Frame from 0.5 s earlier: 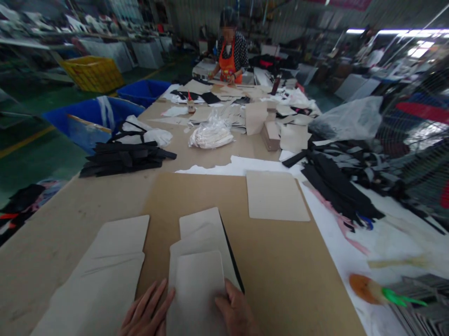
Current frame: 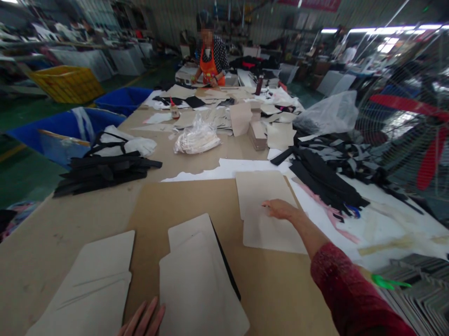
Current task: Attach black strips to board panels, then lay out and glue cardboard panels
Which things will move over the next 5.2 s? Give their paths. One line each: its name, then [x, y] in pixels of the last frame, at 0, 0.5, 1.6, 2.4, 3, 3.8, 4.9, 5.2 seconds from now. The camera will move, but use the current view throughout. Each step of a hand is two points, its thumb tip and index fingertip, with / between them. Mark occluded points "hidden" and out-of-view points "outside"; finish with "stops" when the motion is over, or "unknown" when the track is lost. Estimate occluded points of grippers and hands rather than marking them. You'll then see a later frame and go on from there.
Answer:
grey cardboard panel: [196, 291] [196, 291] [190, 331] [262, 282] [282, 254] [285, 258] stops
grey cardboard panel: hidden hidden hidden [202, 300] [202, 300] [201, 313] [270, 316] [292, 317]
right hand: [270, 214]/[264, 211] [270, 206]/[264, 202] [211, 303]/[211, 289] [264, 258]/[260, 258] [279, 231]/[268, 229] [219, 286]/[220, 271] unknown

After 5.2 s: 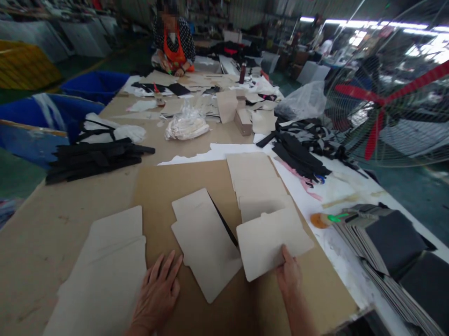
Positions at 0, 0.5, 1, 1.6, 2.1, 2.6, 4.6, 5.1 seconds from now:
grey cardboard panel: [274, 243] [277, 239] [274, 269] stops
grey cardboard panel: [207, 254] [207, 254] [207, 254] [208, 258] [272, 256] [285, 272] hidden hidden
grey cardboard panel: [191, 203] [191, 203] [191, 203] [191, 203] [191, 203] [191, 203] [298, 306] [301, 322]
right hand: [281, 246]/[282, 245] [285, 250]/[285, 255] [224, 243]/[222, 235] [210, 230]/[212, 230] [289, 262]/[288, 258] [303, 279]/[304, 279] [312, 323]/[313, 317] [309, 332]/[313, 329]

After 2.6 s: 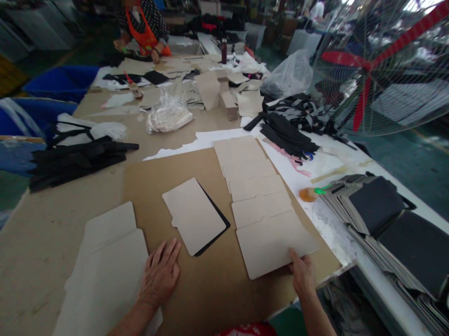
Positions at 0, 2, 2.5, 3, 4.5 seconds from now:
grey cardboard panel: [194, 216] [285, 269] [288, 282] [285, 277] [269, 236]
black-backed board panel: [219, 220] [219, 220] [219, 220] [219, 220] [123, 304]
left hand: [173, 264]/[180, 242] [174, 263]/[179, 241] [174, 263]/[179, 245] [111, 286]/[114, 264] [79, 267]/[121, 255]
right hand: [290, 248]/[292, 248] [296, 281]/[300, 277] [294, 289]/[299, 286] [291, 289]/[309, 289] [147, 265]/[136, 279]

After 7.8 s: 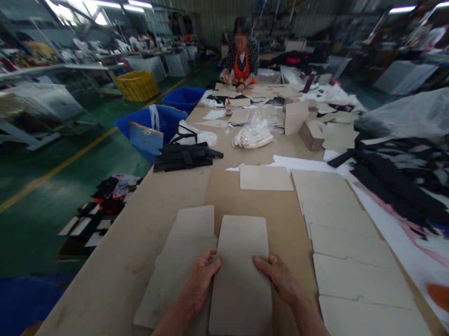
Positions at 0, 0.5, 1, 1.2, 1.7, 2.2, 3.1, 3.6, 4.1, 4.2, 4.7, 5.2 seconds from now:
grey cardboard panel: [241, 273] [266, 196] [265, 189] stops
grey cardboard panel: [179, 275] [179, 275] [179, 275] [179, 275] outside [258, 224] [269, 219] [266, 220] [264, 216] [263, 214] [266, 211] [256, 218]
left hand: [224, 257]/[221, 252] [169, 279]/[161, 264] [173, 282]/[168, 267] [175, 283]/[168, 267] [179, 284]/[168, 268] [173, 283]/[165, 267] [171, 283]/[164, 266] [226, 225]/[224, 212] [243, 208]/[240, 197] [243, 206]/[240, 196] [244, 202]/[240, 191] [159, 281]/[162, 260]
right hand: [258, 257]/[250, 259] [269, 197]/[271, 201] [269, 217]/[271, 216] [238, 268]/[242, 258] [211, 285]/[215, 288] [273, 228]/[275, 230] unknown

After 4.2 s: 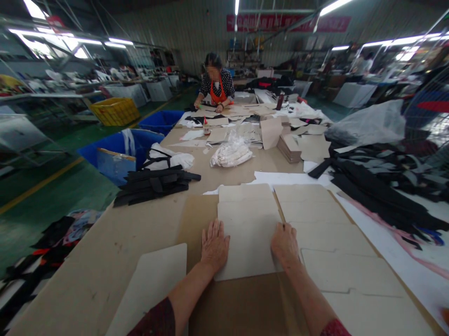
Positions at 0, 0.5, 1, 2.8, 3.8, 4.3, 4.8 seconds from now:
left hand: [225, 238]/[221, 224] [224, 233]/[220, 219] outside outside outside outside outside
right hand: [281, 232]/[277, 229] [280, 235]/[280, 228] outside outside/[256, 329] outside outside outside

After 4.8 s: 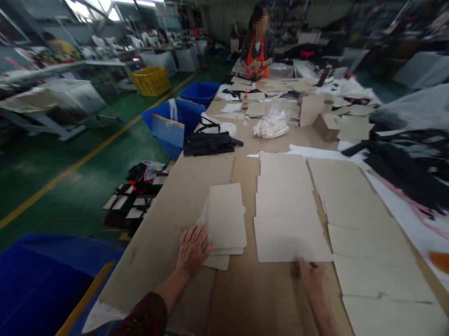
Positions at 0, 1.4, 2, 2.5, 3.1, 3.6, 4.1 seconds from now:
grey cardboard panel: [227, 216] [203, 226] [272, 271] [277, 270] [282, 269] stops
grey cardboard panel: hidden hidden [210, 228] [210, 228] [210, 228] [209, 232] [219, 230]
left hand: [207, 243]/[207, 229] [189, 258]/[191, 239] [191, 255]/[196, 240] stops
right hand: [296, 256]/[302, 262] [219, 223]/[221, 222] [290, 265]/[286, 269] unknown

